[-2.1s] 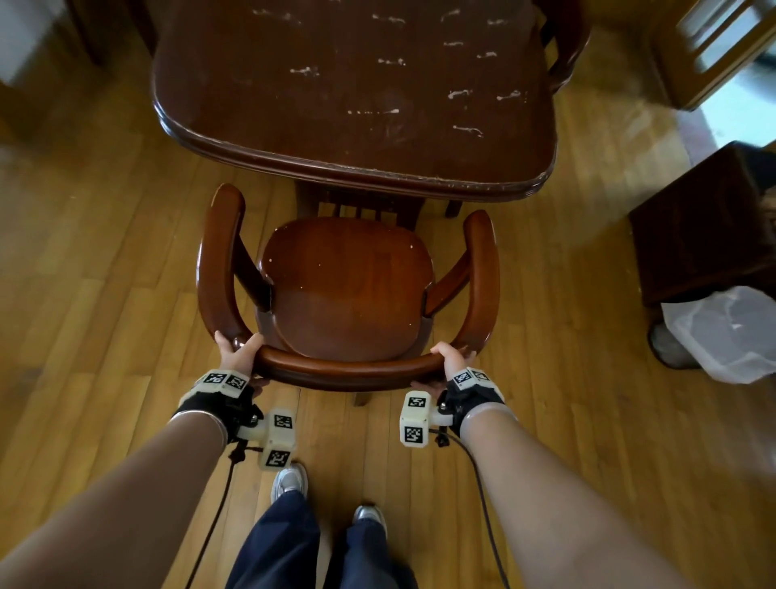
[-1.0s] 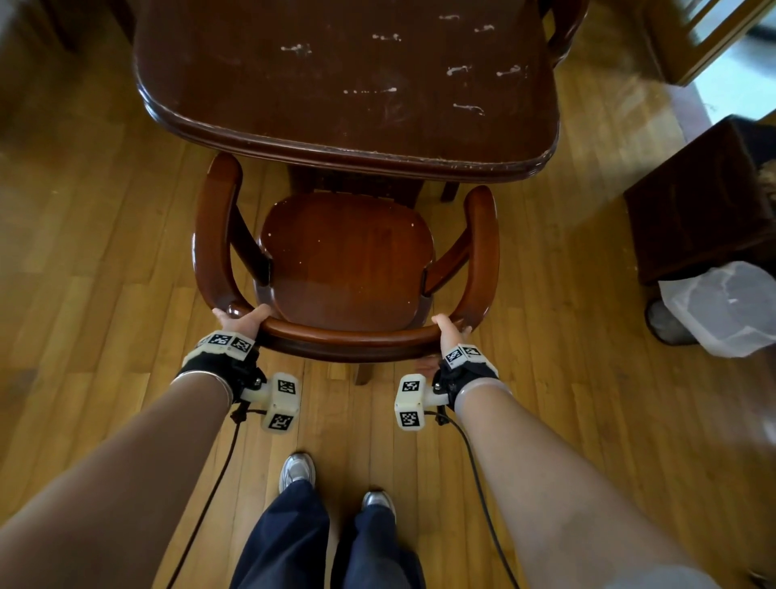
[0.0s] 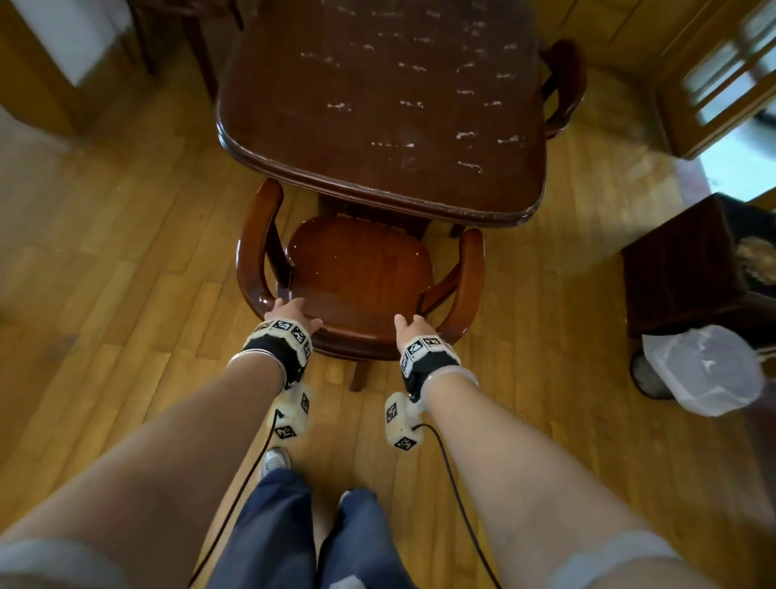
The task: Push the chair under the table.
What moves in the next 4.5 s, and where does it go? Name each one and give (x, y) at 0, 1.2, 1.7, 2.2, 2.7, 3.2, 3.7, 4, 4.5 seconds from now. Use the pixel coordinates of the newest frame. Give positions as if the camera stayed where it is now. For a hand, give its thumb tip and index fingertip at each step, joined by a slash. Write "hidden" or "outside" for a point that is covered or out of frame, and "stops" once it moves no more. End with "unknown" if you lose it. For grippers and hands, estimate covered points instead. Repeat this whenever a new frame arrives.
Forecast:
dark wooden armchair: (184, 18) (184, 18) (184, 18) (184, 18) (184, 18) (184, 18) (185, 5) (187, 8) (200, 24)
left hand: (319, 322)/(301, 303) outside outside outside outside outside outside outside outside
right hand: (400, 314)/(416, 319) outside/(11, 70) outside outside outside outside outside outside outside

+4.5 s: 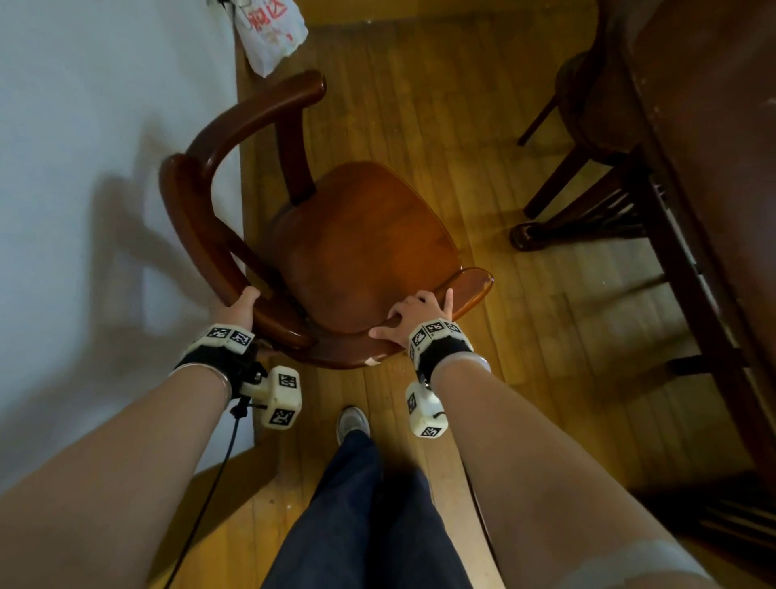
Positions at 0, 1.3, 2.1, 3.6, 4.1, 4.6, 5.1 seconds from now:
dark wooden armchair: (343, 243) (446, 306) (454, 318) (512, 379) (535, 381) (580, 379) (593, 370)
left hand: (264, 291)/(248, 300) (398, 380)/(353, 356) (386, 373)/(373, 359) (458, 412)/(429, 395) (501, 404)/(464, 365) (577, 394)/(546, 374) (636, 368)/(593, 344)
right hand: (369, 331)/(388, 317) (481, 435)/(484, 434) (451, 475)/(473, 457) (518, 539)/outside (553, 543)/(557, 574) (655, 530)/(650, 564) (708, 502)/(698, 551)

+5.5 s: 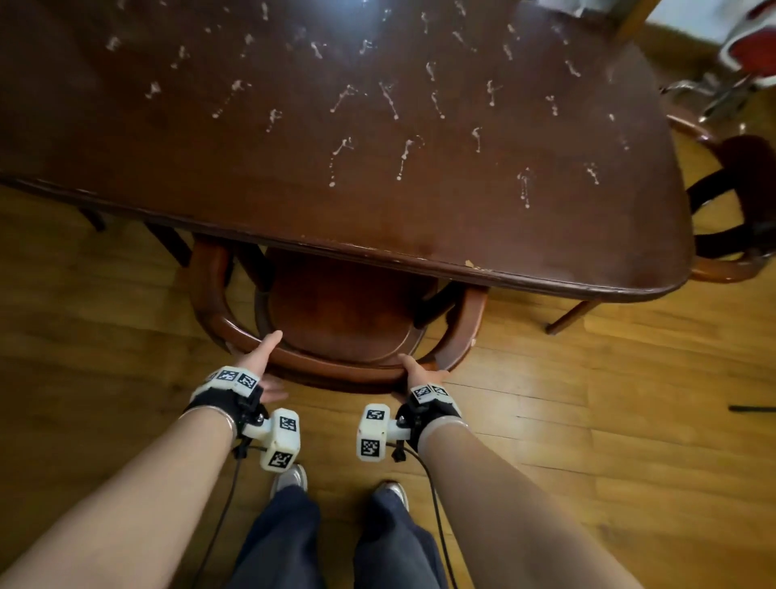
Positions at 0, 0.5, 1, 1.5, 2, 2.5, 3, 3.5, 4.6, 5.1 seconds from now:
dark wooden armchair: (339, 316) (338, 313) (338, 310) (339, 316) (339, 307) (337, 306) (330, 308) (331, 301) (321, 300) (321, 300)
left hand: (286, 329)/(271, 350) (280, 331)/(266, 337) (272, 338)/(261, 346) (277, 357)/(268, 366) (281, 331)/(269, 338) (276, 334)/(270, 342) (259, 345)/(249, 351) (264, 325)/(250, 331) (296, 363)/(287, 359) (563, 424)/(551, 392)
right hand: (390, 351)/(436, 371) (407, 348)/(430, 356) (394, 357)/(442, 365) (396, 368)/(444, 369) (401, 351)/(449, 348) (393, 352)/(445, 352) (382, 364)/(433, 362) (383, 346)/(430, 350) (406, 371)/(411, 375) (633, 471)/(621, 454)

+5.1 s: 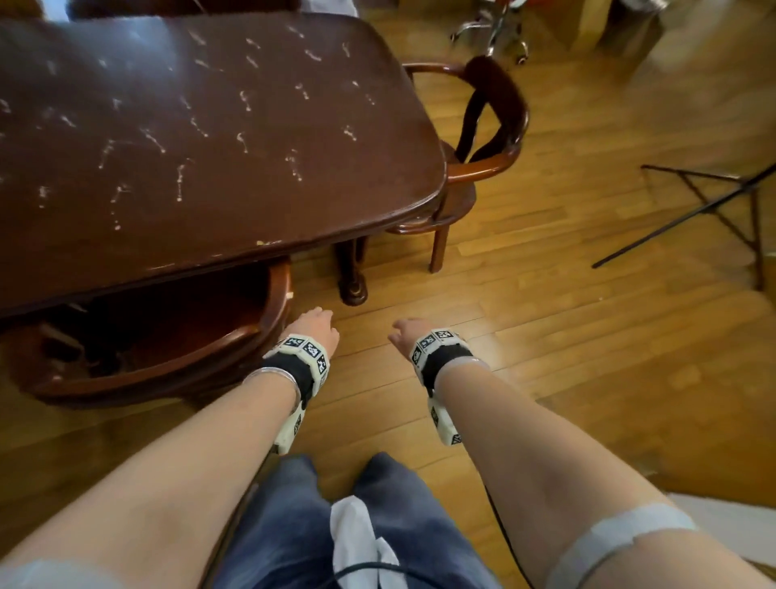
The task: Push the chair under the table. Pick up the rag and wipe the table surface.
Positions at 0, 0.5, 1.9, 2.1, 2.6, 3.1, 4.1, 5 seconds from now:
left hand: (331, 323)/(328, 306) (476, 242)/(471, 236) (582, 29)/(571, 32) outside/(556, 0) outside outside outside outside
right hand: (393, 333)/(398, 326) (519, 258)/(517, 255) (605, 30)/(597, 36) outside/(585, 4) outside outside outside outside

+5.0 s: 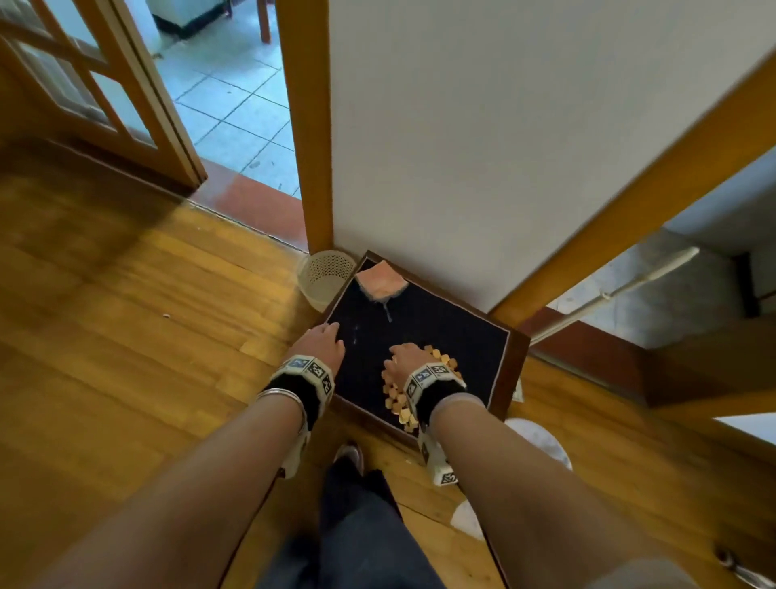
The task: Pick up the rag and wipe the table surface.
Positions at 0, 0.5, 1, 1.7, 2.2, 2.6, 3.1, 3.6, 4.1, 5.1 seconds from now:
pink rag: (381, 282) (381, 282) (381, 281) (382, 283) (383, 282) (371, 273) (299, 295) outside outside outside
left hand: (339, 336)/(334, 319) (359, 281)/(357, 268) (359, 273)/(363, 263) (368, 276)/(372, 262) (379, 263)/(379, 267) (358, 263)/(356, 265) (280, 295)/(274, 296) outside unknown
right hand: (387, 358)/(393, 348) (389, 294)/(396, 290) (394, 280)/(415, 276) (389, 281)/(390, 279) (389, 275)/(390, 265) (379, 262)/(384, 257) (314, 284)/(308, 272) outside unknown

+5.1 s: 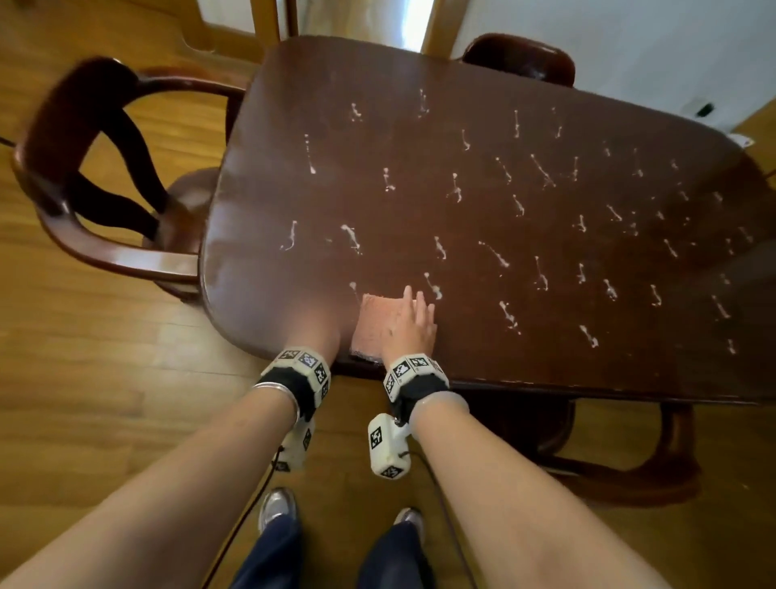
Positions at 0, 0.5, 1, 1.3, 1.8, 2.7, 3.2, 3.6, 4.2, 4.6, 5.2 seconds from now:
pink rag: (386, 327) (364, 301) (346, 286) (380, 304) (398, 332) (359, 331) (345, 293) (341, 254) (306, 217) (298, 228) (284, 249)
left hand: (333, 323)/(332, 300) (277, 295)/(259, 262) (272, 296)/(249, 262) (272, 296)/(249, 262) (272, 296)/(250, 263) (272, 295)/(251, 263) (259, 259)/(243, 228) (255, 220)/(249, 192) (254, 220)/(251, 190) (249, 224)/(252, 196) (245, 230)/(249, 203)
right hand: (394, 325)/(408, 286) (336, 309)/(353, 276) (323, 288)/(330, 262) (354, 305)/(369, 277) (373, 334)/(386, 303) (339, 341)/(341, 308) (320, 298)/(330, 268) (325, 261)/(335, 232) (286, 220)/(295, 197) (276, 239)/(285, 206) (264, 258)/(270, 229)

